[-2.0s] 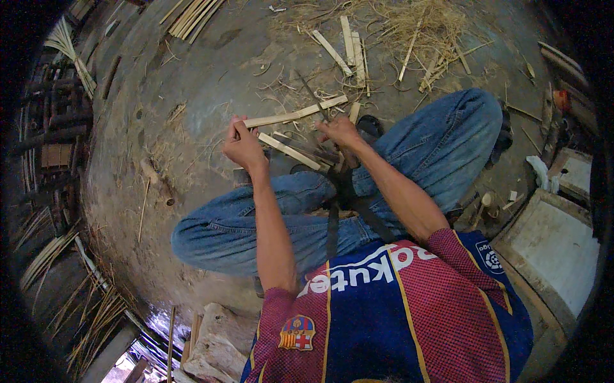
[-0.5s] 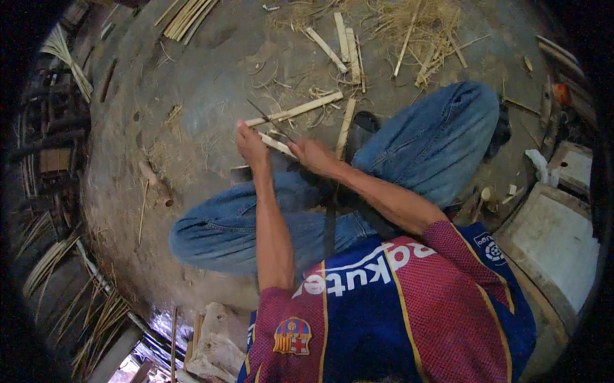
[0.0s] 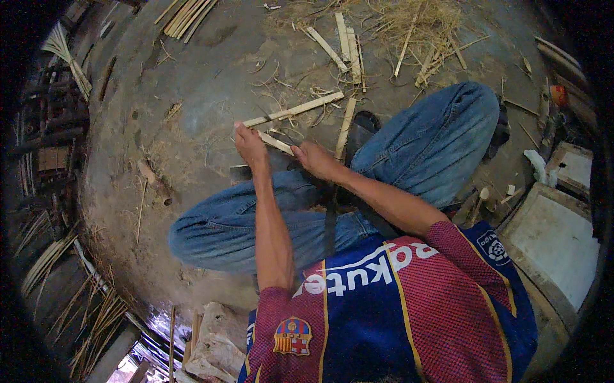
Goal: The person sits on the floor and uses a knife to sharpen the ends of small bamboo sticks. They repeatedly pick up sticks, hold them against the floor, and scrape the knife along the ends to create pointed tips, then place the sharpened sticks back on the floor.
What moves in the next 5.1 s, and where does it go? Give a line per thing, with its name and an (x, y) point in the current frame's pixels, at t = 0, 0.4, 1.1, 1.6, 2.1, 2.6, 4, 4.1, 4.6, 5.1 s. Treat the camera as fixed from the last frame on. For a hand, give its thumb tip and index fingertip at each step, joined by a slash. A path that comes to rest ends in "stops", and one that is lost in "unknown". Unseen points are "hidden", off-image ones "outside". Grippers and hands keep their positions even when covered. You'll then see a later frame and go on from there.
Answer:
long knife: (279, 136) (269, 136) (289, 139) (301, 129) (321, 100) (353, 89) (329, 49) (332, 49) (322, 75) (279, 114)
pale bamboo stick: (264, 119) (265, 118) (263, 119) (264, 118) (270, 106) (289, 95) (307, 103) (311, 98) (313, 115) (313, 115)
bamboo stick with one dark side: (328, 49) (328, 49) (328, 49) (328, 49) (328, 49) (328, 49) (322, 47) (327, 46) (311, 63) (260, 140)
left hand: (237, 122)/(253, 129) (234, 122)/(251, 128) (235, 121)/(250, 128) (241, 120)/(248, 127) (254, 116)/(261, 112) (276, 130)/(276, 124) (313, 145)/(309, 141) (315, 142)/(311, 137) (290, 127)/(287, 126) (223, 125)/(227, 122)
right hand: (290, 153)/(301, 155) (294, 150)/(304, 158) (304, 151)/(313, 156) (308, 144)/(318, 151) (322, 115)/(320, 133) (348, 97)/(338, 114) (341, 70)/(346, 69) (347, 72)/(351, 69) (318, 89)/(327, 91) (302, 143)/(310, 139)

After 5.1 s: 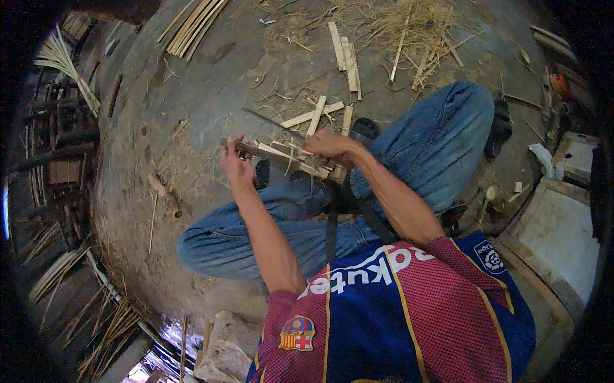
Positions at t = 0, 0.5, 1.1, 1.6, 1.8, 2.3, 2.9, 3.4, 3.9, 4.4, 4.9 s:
long knife: (281, 127) (317, 105) (285, 149) (292, 140) (302, 138) (304, 139) (291, 146) (294, 145) (310, 103) (297, 89) (285, 122)
bamboo stick with one dark side: (264, 153) (264, 130) (265, 129) (262, 130) (265, 130) (266, 127) (263, 126) (262, 129) (273, 130) (284, 106) (292, 102)
left hand: (228, 140)/(233, 137) (244, 130)/(241, 127) (245, 130)/(243, 130) (243, 130)/(240, 129) (247, 131)/(243, 131) (247, 128)/(244, 123) (247, 129)/(249, 132) (241, 130)/(242, 128) (256, 124)/(256, 121) (286, 119)/(296, 118) (291, 130)/(290, 137)
right hand: (304, 154)/(313, 150) (321, 130)/(336, 122) (296, 156)/(303, 160) (305, 152)/(310, 156) (307, 155)/(314, 158) (310, 151)/(314, 166) (301, 158)/(307, 164) (303, 154)/(313, 158) (307, 134)/(312, 134) (313, 120)/(323, 116) (324, 133)/(322, 125)

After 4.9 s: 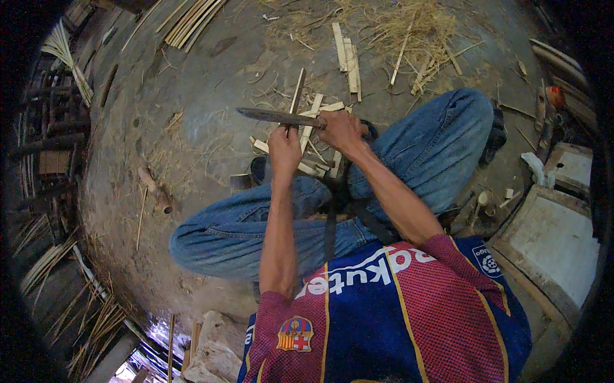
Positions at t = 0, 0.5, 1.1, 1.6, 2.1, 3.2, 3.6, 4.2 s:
long knife: (286, 118) (325, 86) (315, 86) (319, 70) (295, 102) (302, 134) (305, 131) (304, 130)
bamboo stick with one dark side: (296, 98) (299, 102) (300, 110) (312, 116) (283, 130) (267, 125) stops
left hand: (293, 127)/(291, 133) (291, 116)/(297, 119) (296, 120)/(302, 121) (310, 125)/(309, 119) (247, 117)/(247, 112) (240, 126)/(241, 121) (244, 129)/(236, 123) (249, 130)/(234, 115)
right hand: (324, 131)/(323, 123) (341, 99)/(348, 98) (342, 107)/(344, 102) (312, 101)/(316, 104) (300, 127)/(312, 126) (306, 152)/(317, 155) (308, 144)/(315, 157) (311, 146)/(318, 156)

